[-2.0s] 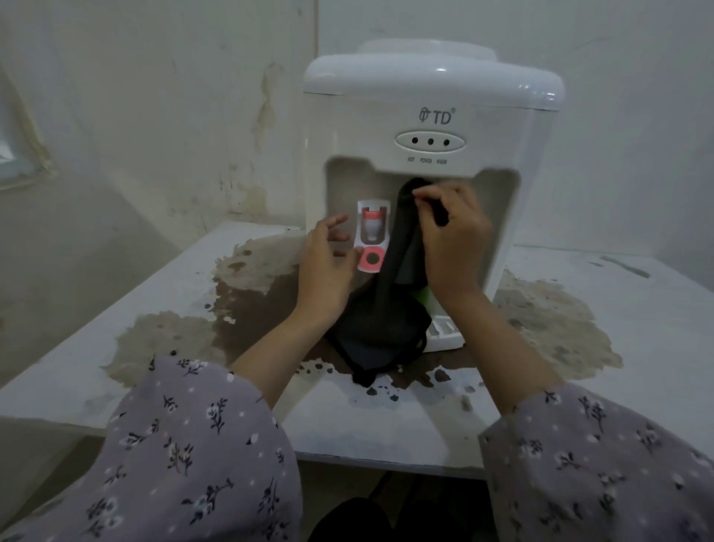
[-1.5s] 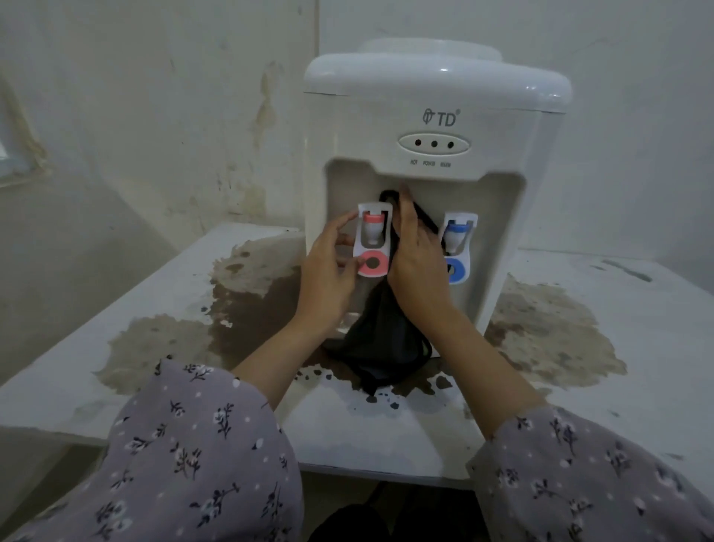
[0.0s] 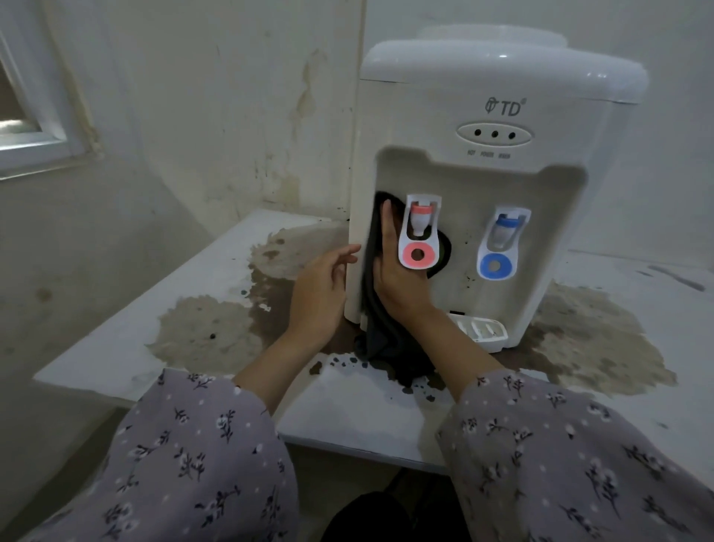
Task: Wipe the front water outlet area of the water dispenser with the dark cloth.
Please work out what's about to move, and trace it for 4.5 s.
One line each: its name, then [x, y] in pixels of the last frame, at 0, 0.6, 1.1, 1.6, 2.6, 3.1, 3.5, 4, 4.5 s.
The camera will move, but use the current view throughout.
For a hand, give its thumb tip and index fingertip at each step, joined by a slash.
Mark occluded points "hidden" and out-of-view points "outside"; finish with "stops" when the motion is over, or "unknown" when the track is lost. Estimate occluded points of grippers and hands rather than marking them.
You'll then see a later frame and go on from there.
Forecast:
dark grey and green cloth: [385, 318] [388, 324] [394, 328] [424, 332] [434, 331] [452, 337] [494, 315] [533, 294] [520, 339]
left hand: [337, 260]/[356, 239] [354, 281]/[365, 245] [377, 308]/[380, 274] [408, 293]/[421, 255] [425, 284]/[436, 248] [438, 319]/[464, 280] [484, 316]/[499, 272] [506, 316]/[491, 277] [490, 325]/[495, 312]
right hand: [378, 257]/[380, 230] [390, 269]/[391, 233] [409, 306]/[395, 272] [427, 268]/[441, 230] [448, 259]/[455, 226] [462, 318]/[467, 272] [521, 292]/[513, 277] [588, 193]/[570, 200] [519, 264]/[539, 201]

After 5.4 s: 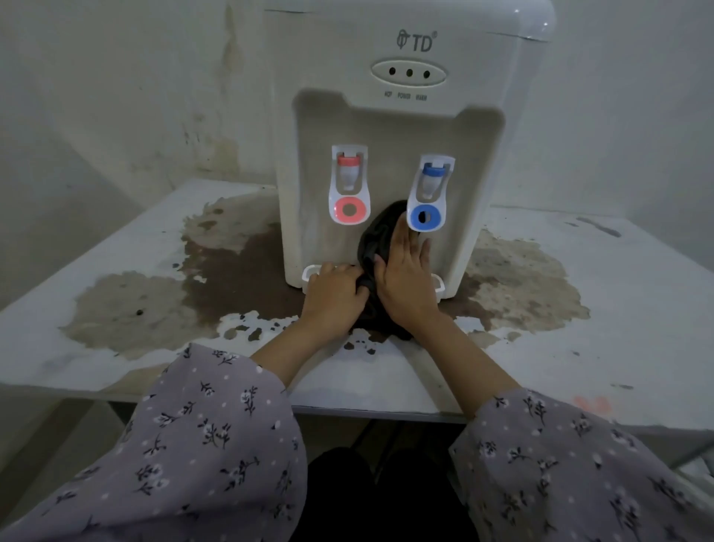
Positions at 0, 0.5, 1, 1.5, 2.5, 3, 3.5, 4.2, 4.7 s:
dark grey and green cloth: [375, 274] [351, 302] [356, 307] [383, 294] [395, 301] [351, 302] [361, 310] [396, 295] [413, 304]
left hand: [360, 281]/[360, 279] [312, 266]/[307, 246] [285, 291]/[305, 248] [356, 268]/[380, 229] [385, 279]/[397, 245] [326, 283]/[314, 255] [305, 295]/[299, 266] [366, 291]/[392, 255] [402, 294]/[416, 269]
right hand: [378, 254]/[403, 216] [333, 260]/[322, 212] [336, 263]/[312, 237] [396, 265]/[389, 232] [410, 299]/[406, 273] [354, 266]/[329, 233] [335, 267]/[313, 263] [419, 289]/[412, 241] [434, 309]/[433, 298]

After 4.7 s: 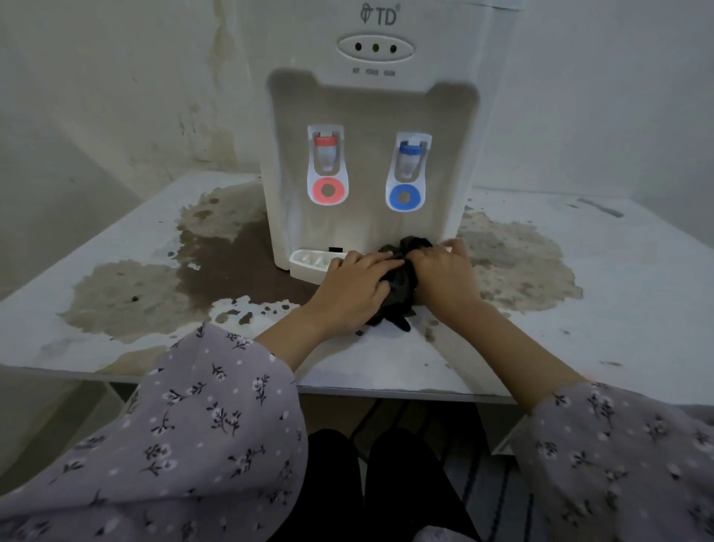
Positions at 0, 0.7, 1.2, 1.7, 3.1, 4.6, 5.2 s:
dark grey and green cloth: [400, 286] [437, 268] [429, 296] [392, 288] [374, 351] [361, 336] [365, 338]
left hand: [388, 276]/[402, 251] [427, 249]/[430, 233] [426, 288]/[425, 276] [404, 234]/[400, 204] [309, 276]/[323, 260] [279, 263]/[295, 269] [285, 285]/[302, 272]
right hand: [423, 292]/[421, 280] [468, 222]/[466, 215] [451, 282]/[428, 279] [403, 209]/[387, 185] [353, 255]/[364, 253] [303, 258]/[292, 246] [314, 257]/[299, 238]

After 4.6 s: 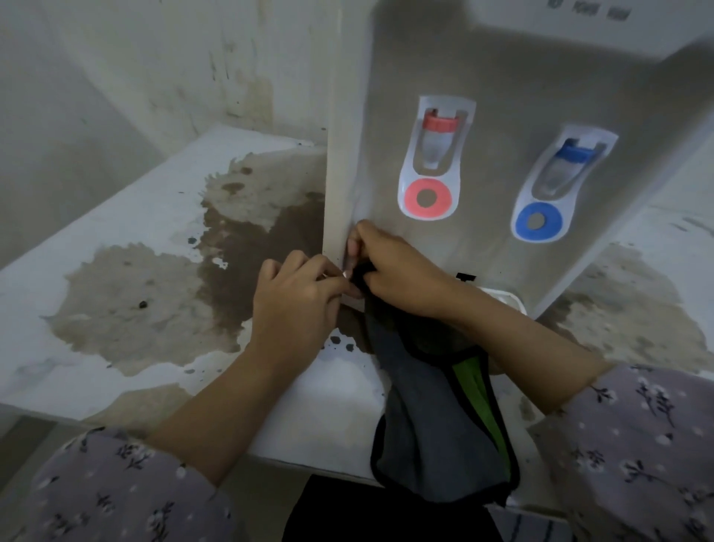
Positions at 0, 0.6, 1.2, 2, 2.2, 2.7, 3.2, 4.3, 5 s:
dark grey and green cloth: [435, 397] [437, 395] [436, 394] [433, 382] [433, 378] [431, 389] [428, 376] [436, 380] [432, 372]
left hand: [336, 283]/[353, 289] [336, 306]/[361, 293] [333, 305]/[360, 296] [329, 301]/[349, 282] [363, 313]/[347, 287] [371, 327]/[337, 304] [362, 320]/[343, 283] [341, 309]/[355, 290] [325, 309]/[352, 285]
right hand: [365, 275]/[353, 258] [377, 273]/[360, 246] [373, 272]/[360, 256] [381, 276]/[362, 263] [377, 279]/[354, 248] [369, 280]/[360, 259] [376, 257]/[371, 238] [388, 282]/[370, 270] [426, 258]/[424, 234]

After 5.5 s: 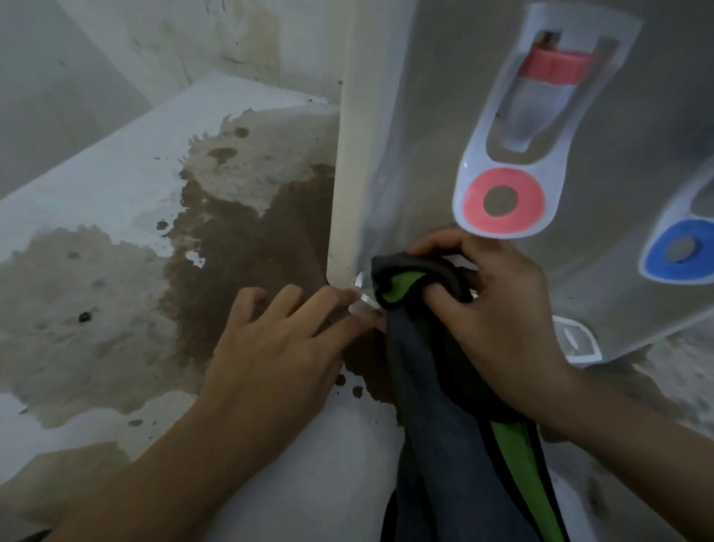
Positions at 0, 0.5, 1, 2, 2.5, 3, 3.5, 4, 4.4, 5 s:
dark grey and green cloth: [463, 425] [467, 456] [469, 443] [461, 455] [466, 438] [466, 438] [468, 442] [465, 440] [463, 447] [465, 439]
right hand: [422, 277]/[404, 246] [392, 294]/[380, 265] [455, 275]/[426, 249] [400, 264]/[394, 220] [450, 257]/[433, 255] [393, 272]/[398, 262] [405, 290]/[390, 275] [403, 288]/[397, 279] [439, 288]/[421, 255] [417, 282]/[382, 269]

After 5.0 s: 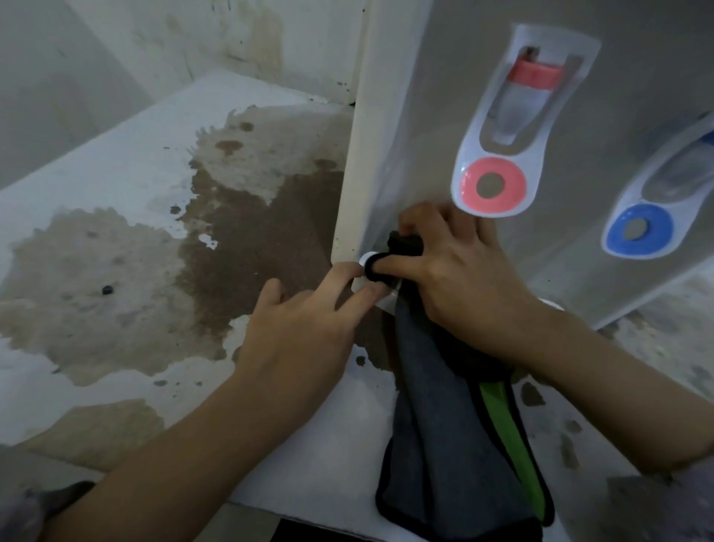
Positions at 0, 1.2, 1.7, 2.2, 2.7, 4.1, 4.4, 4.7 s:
left hand: [340, 321]/[376, 286] [334, 318]/[374, 286] [327, 333]/[378, 287] [330, 338]/[383, 289] [331, 320]/[386, 284] [325, 333]/[384, 284] [328, 332]/[384, 284] [328, 323]/[387, 282]
right hand: [414, 265]/[382, 253] [423, 286]/[391, 279] [492, 289]/[474, 269] [460, 281]/[432, 272] [443, 298]/[407, 291] [468, 288]/[427, 265] [448, 282]/[411, 262] [428, 291]/[409, 278]

